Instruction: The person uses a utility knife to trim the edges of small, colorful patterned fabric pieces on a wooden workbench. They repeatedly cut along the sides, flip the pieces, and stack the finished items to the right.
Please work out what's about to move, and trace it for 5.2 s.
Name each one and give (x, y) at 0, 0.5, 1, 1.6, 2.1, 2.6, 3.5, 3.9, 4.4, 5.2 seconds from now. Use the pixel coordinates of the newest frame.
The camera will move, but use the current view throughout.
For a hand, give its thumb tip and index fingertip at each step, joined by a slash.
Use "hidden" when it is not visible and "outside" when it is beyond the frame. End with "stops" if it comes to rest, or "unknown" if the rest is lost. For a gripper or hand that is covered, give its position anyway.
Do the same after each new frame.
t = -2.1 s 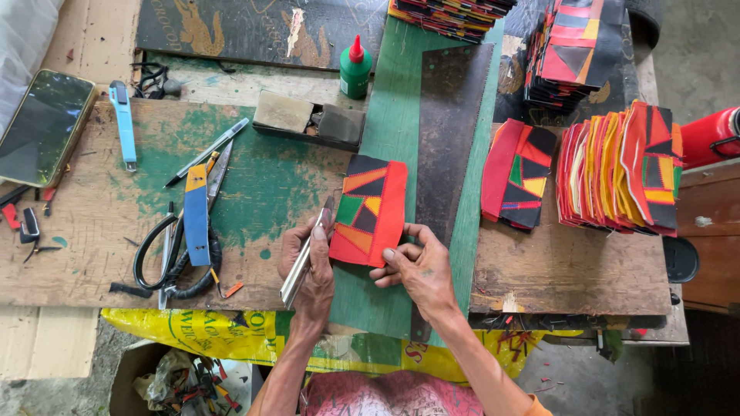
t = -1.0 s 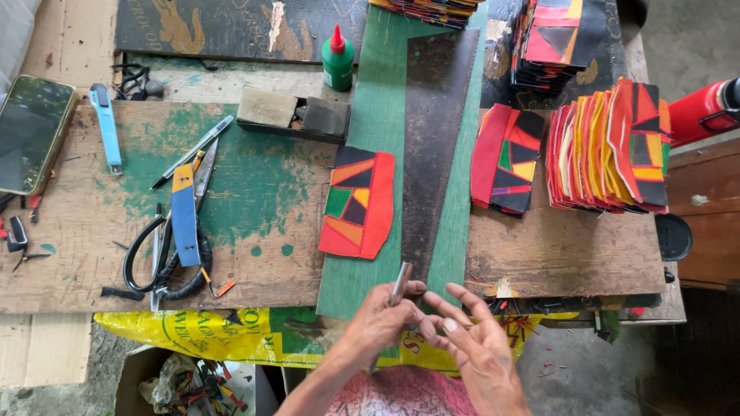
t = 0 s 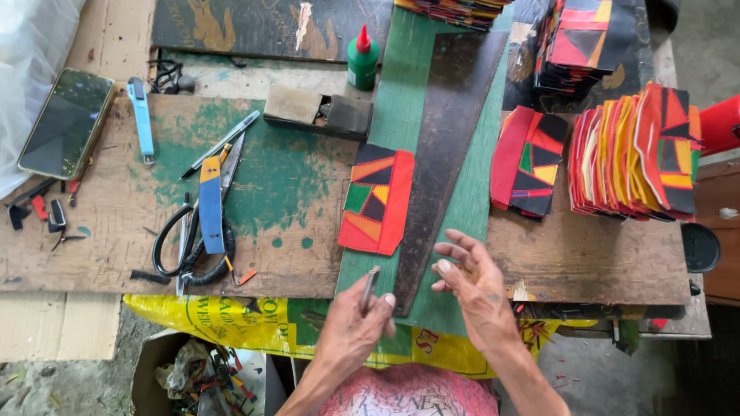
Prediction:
silver utility knife: (368, 294) (368, 293) (363, 299) (361, 298) (360, 296) (359, 295) (357, 295) (357, 296) (332, 287) (363, 216)
dark tapered saw blade: (443, 159) (437, 159) (432, 158) (425, 156) stops
left hand: (392, 301)/(383, 273) (382, 290)/(370, 303) (373, 294)/(358, 310) (372, 291)/(357, 308) (373, 292)/(355, 311) (373, 291)/(354, 310) (375, 291)/(360, 308) (374, 291)/(357, 308) (362, 264)/(351, 247) (381, 192)/(377, 179)
right hand: (440, 267)/(447, 237) (442, 264)/(442, 238) (402, 215)/(407, 178) (403, 212)/(410, 177) (404, 213)/(402, 178) (404, 212)/(402, 177) (403, 214)/(401, 179) (387, 246)/(399, 178) (387, 247)/(397, 179) (392, 238)/(398, 177)

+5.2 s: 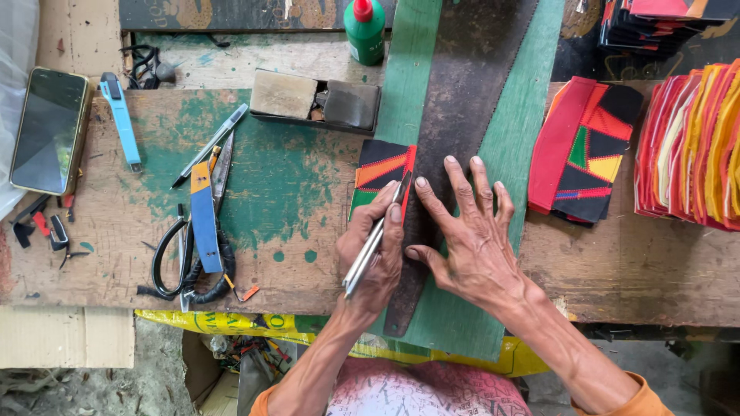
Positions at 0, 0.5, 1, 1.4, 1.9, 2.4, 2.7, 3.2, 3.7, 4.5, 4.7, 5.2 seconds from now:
silver utility knife: (375, 239) (385, 236) (393, 240) (393, 240) (392, 265) (384, 322) (370, 314) (383, 237) (393, 240) (396, 254) (389, 310) (385, 322)
left hand: (396, 210)/(393, 191) (404, 206)/(399, 192) (409, 207)/(403, 190) (414, 208)/(408, 192) (409, 232)/(406, 213) (399, 290)/(394, 277) (392, 281)/(390, 266) (402, 209)/(397, 194) (411, 206)/(406, 192) (415, 224)/(408, 210) (402, 277)/(400, 265) (398, 288)/(395, 277)
right hand: (413, 253)/(420, 183) (418, 254)/(422, 182) (424, 253)/(419, 182) (423, 254)/(421, 180) (426, 256)/(424, 181) (419, 257)/(422, 185) (416, 254)/(422, 181) (420, 255)/(421, 181) (426, 255)/(422, 183) (428, 255)/(425, 181) (422, 256)/(425, 183) (419, 255)/(423, 184)

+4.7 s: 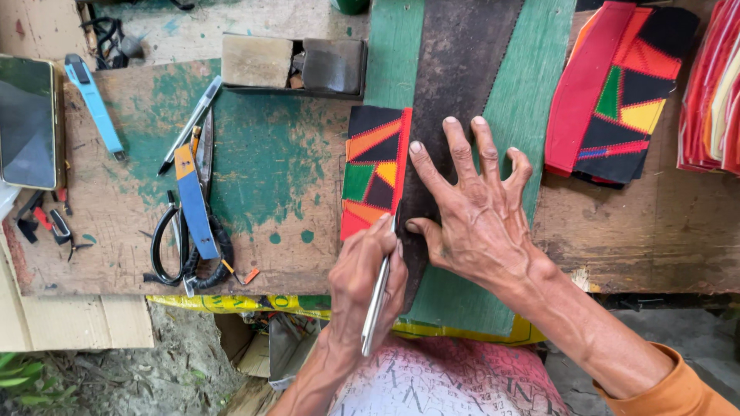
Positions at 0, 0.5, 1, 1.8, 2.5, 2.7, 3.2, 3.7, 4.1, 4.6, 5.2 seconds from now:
silver utility knife: (380, 291) (378, 303) (364, 224) (388, 220) (387, 224) (381, 253) (372, 331) (376, 330) (375, 335) (378, 334) (379, 330)
left hand: (394, 255)/(390, 244) (393, 265)/(386, 255) (383, 192)/(379, 174) (404, 179)/(395, 166) (404, 193)/(394, 174) (401, 218)/(392, 200) (406, 312)/(373, 286) (411, 312)/(383, 290) (409, 317)/(382, 294) (410, 316)/(385, 293) (412, 313)/(386, 288)
right hand: (419, 229)/(417, 148) (416, 228)/(415, 149) (412, 229)/(415, 150) (425, 227)/(415, 146) (421, 227)/(413, 150) (417, 227)/(412, 151) (427, 203)/(424, 160) (433, 196)/(428, 159) (426, 197)/(431, 156) (428, 198)/(422, 154) (426, 198)/(420, 153)

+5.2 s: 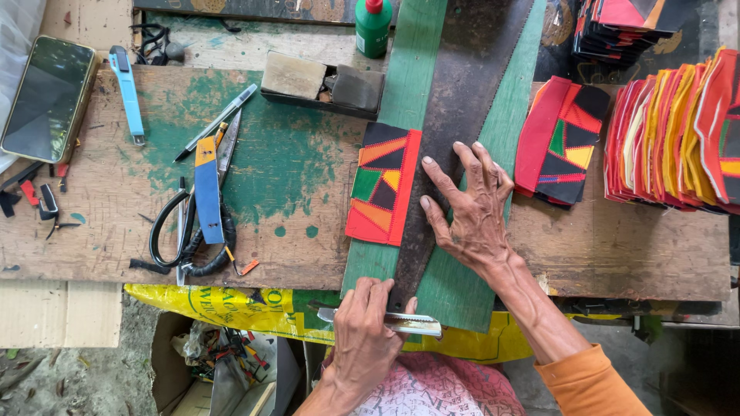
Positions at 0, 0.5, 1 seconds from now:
right hand: (427, 203)/(426, 163) (427, 203)/(426, 163) (415, 233)/(427, 163)

